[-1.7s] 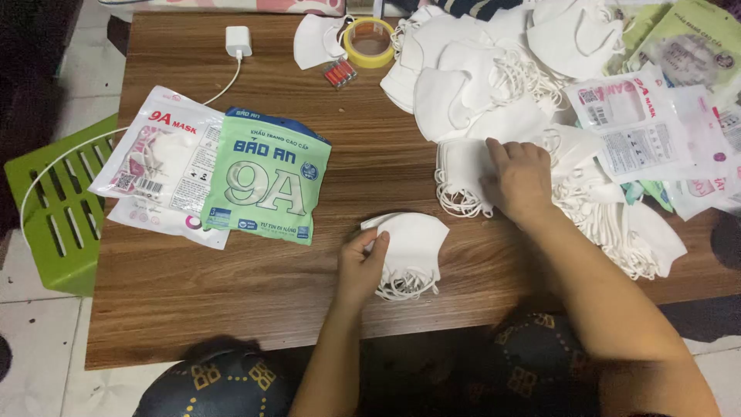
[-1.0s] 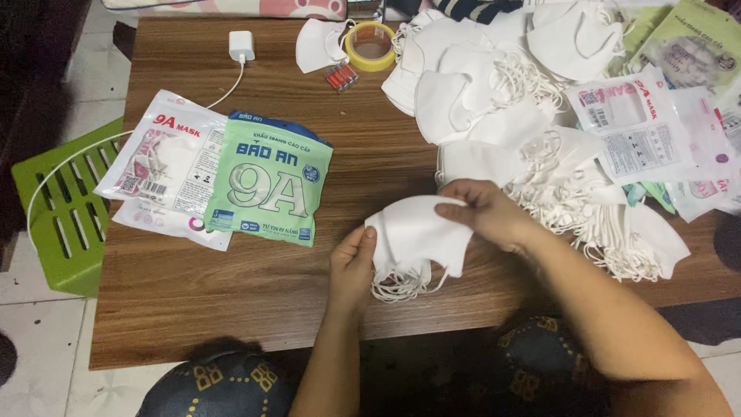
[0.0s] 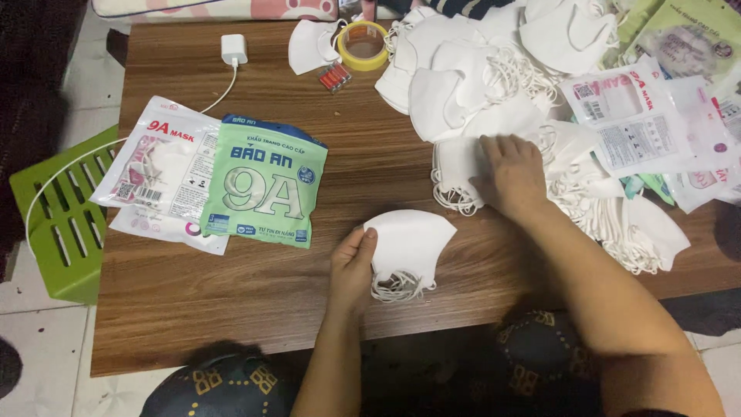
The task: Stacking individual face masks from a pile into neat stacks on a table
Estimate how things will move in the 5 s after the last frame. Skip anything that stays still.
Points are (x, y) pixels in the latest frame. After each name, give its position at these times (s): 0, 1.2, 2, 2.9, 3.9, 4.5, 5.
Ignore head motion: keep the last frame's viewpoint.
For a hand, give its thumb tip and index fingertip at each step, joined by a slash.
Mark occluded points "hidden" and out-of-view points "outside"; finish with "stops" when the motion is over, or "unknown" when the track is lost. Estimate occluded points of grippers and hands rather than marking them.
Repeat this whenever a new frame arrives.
white face mask: (463, 163) (423, 227) (412, 240) (404, 242) hidden hidden hidden
white face mask: hidden hidden (461, 166) (463, 191) (413, 248) (416, 254) (431, 256)
right hand: (477, 181)/(482, 139) (435, 211)/(433, 205) (485, 180)/(483, 150) (486, 167)/(482, 152) (405, 235)/(404, 212) (412, 235)/(407, 229) (418, 225)/(416, 218)

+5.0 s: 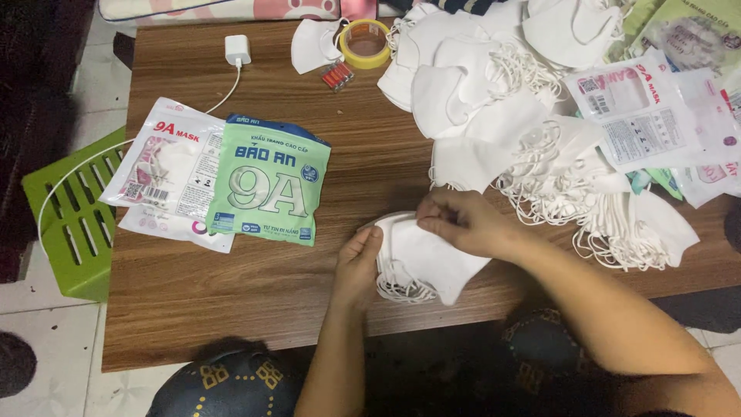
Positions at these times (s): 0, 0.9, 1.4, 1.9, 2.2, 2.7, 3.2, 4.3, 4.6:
white face mask: (435, 255) (424, 250) (422, 249) (421, 248) hidden hidden hidden hidden hidden
white face mask: hidden (458, 163) (458, 166) (457, 179) (431, 242) (420, 246) (420, 247) hidden hidden
white face mask: hidden hidden hidden hidden hidden hidden (455, 169) (421, 245) (426, 247)
left hand: (377, 227)/(388, 226) (389, 235)/(396, 226) (388, 234)/(393, 225) (386, 233)/(391, 224) (385, 231)/(390, 223) (389, 235)/(391, 224) (388, 235)/(389, 224) (389, 231)/(394, 222) (391, 237)/(393, 225)
right hand: (422, 224)/(420, 216) (480, 178)/(481, 140) (488, 163)/(478, 149) (488, 160)/(486, 156) (443, 212)/(441, 207) (437, 210)/(435, 207) (486, 168)/(481, 150) (437, 230)/(440, 227) (461, 185)/(462, 169)

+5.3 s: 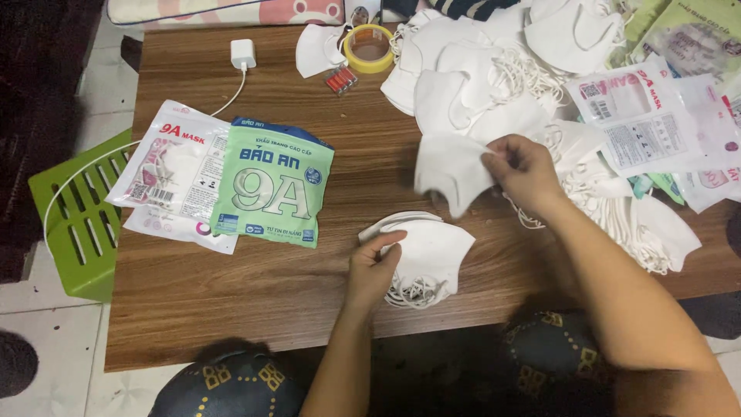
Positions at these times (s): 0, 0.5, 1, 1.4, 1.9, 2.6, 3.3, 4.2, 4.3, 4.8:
stack of white face masks: (419, 258) (435, 259) (446, 258) (474, 210) (489, 172) stops
white face mask: hidden hidden hidden hidden hidden hidden hidden (473, 170) (467, 179) (428, 253)
white face mask: (431, 250) hidden hidden hidden (487, 160) (440, 243) (427, 254) (414, 246) (406, 242) hidden
white face mask: (453, 170) (432, 252) (335, 215) (367, 230) (403, 244) (388, 247) hidden hidden hidden hidden
left hand: (400, 251)/(404, 235) (397, 244)/(400, 242) (297, 225)/(304, 222) (329, 226)/(335, 221) (368, 232)/(380, 226) (374, 233)/(386, 225) (389, 236)/(400, 225) (379, 235)/(389, 223) (375, 235)/(384, 223) (382, 234)/(396, 224)
right hand: (485, 159)/(486, 155) (442, 223)/(441, 223) (413, 263)/(416, 215) (464, 203)/(465, 161) (500, 171)/(508, 147) (440, 219)/(436, 215) (421, 232)/(420, 224) (490, 173)/(487, 157) (483, 171)/(482, 163) (423, 234)/(421, 228)

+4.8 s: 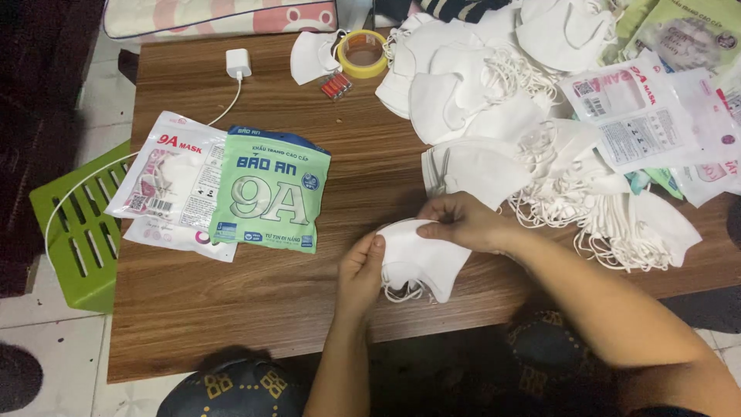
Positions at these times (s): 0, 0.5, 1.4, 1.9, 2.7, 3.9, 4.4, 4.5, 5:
white face mask: hidden hidden hidden hidden hidden (462, 175) (428, 243) (419, 246) (414, 251)
white face mask: hidden hidden (459, 212) (423, 251) (412, 253) (402, 246) hidden hidden hidden
white face mask: (425, 255) (415, 248) (393, 240) hidden hidden hidden hidden hidden hidden
left hand: (378, 237)/(392, 226) (382, 240)/(394, 231) (366, 235)/(374, 224) (375, 236)/(387, 228) (388, 243)/(388, 224) (375, 238)/(376, 229) (375, 237)/(379, 226) (374, 235)/(381, 223) (381, 234)/(386, 222)
right hand: (419, 236)/(418, 229) (430, 210)/(430, 202) (470, 184)/(468, 178) (422, 222)/(419, 215) (408, 246)/(410, 232) (489, 167)/(485, 165) (433, 220)/(427, 214) (422, 222)/(419, 216) (413, 227)/(413, 221)

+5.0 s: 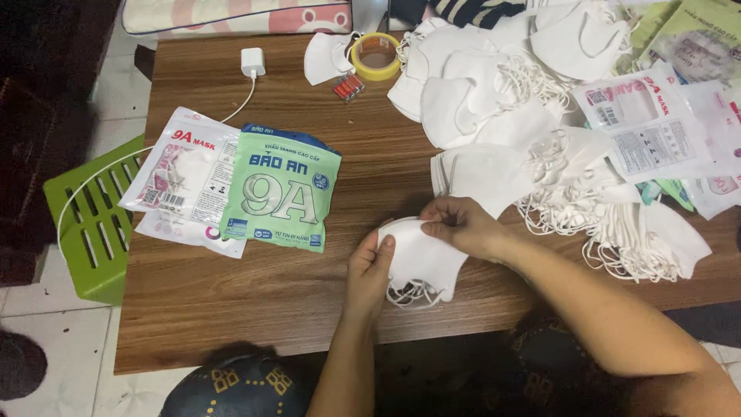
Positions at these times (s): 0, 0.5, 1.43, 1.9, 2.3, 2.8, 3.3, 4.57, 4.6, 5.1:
white face mask: hidden hidden (471, 178) (454, 218) (430, 245) (425, 247) (424, 251) hidden hidden hidden
white face mask: (423, 253) (419, 250) (408, 240) (394, 241) hidden hidden hidden hidden hidden hidden
white face mask: hidden hidden hidden hidden hidden hidden (485, 174) (428, 246) (427, 246) (425, 252)
left hand: (390, 235)/(396, 223) (400, 241)/(400, 224) (381, 238)/(376, 220) (378, 237)/(379, 221) (385, 234)/(391, 220) (383, 235)/(392, 221) (399, 239)/(400, 226) (389, 236)/(398, 224) (389, 236)/(398, 224) (397, 239)/(405, 226)
right hand: (422, 229)/(422, 223) (421, 239)/(425, 232) (493, 177)/(488, 163) (467, 203)/(458, 192) (430, 223)/(425, 221) (425, 221)/(425, 221) (421, 226)/(420, 224) (436, 226)/(432, 225) (431, 225)/(429, 225) (425, 235)/(427, 236)

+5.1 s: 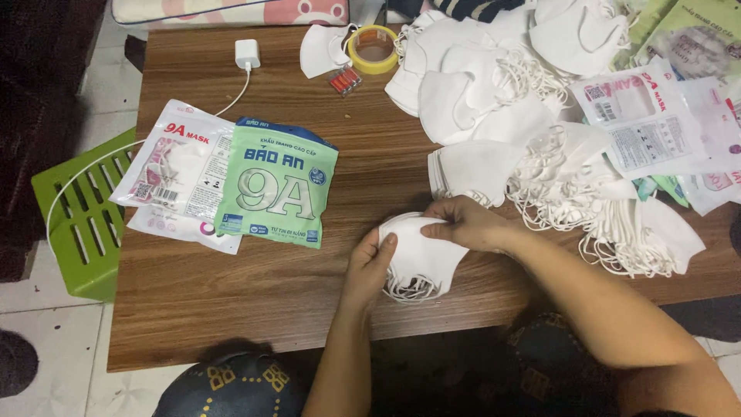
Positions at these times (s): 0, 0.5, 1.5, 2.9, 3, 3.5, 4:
white face mask: (423, 249) (439, 262) (399, 247) hidden hidden hidden hidden
white face mask: (476, 169) (470, 168) (437, 212) (418, 243) (417, 241) (399, 244) hidden
white face mask: hidden hidden hidden (469, 170) (470, 171) (451, 212) (416, 238)
left hand: (395, 235)/(402, 222) (409, 252)/(417, 231) (380, 231)/(382, 216) (389, 234)/(389, 219) stops
right hand: (422, 232)/(425, 232) (493, 184)/(496, 145) (455, 188)/(454, 186) (492, 175)/(495, 149) (497, 168)/(495, 157) (469, 190)/(468, 184) (429, 219)/(433, 215)

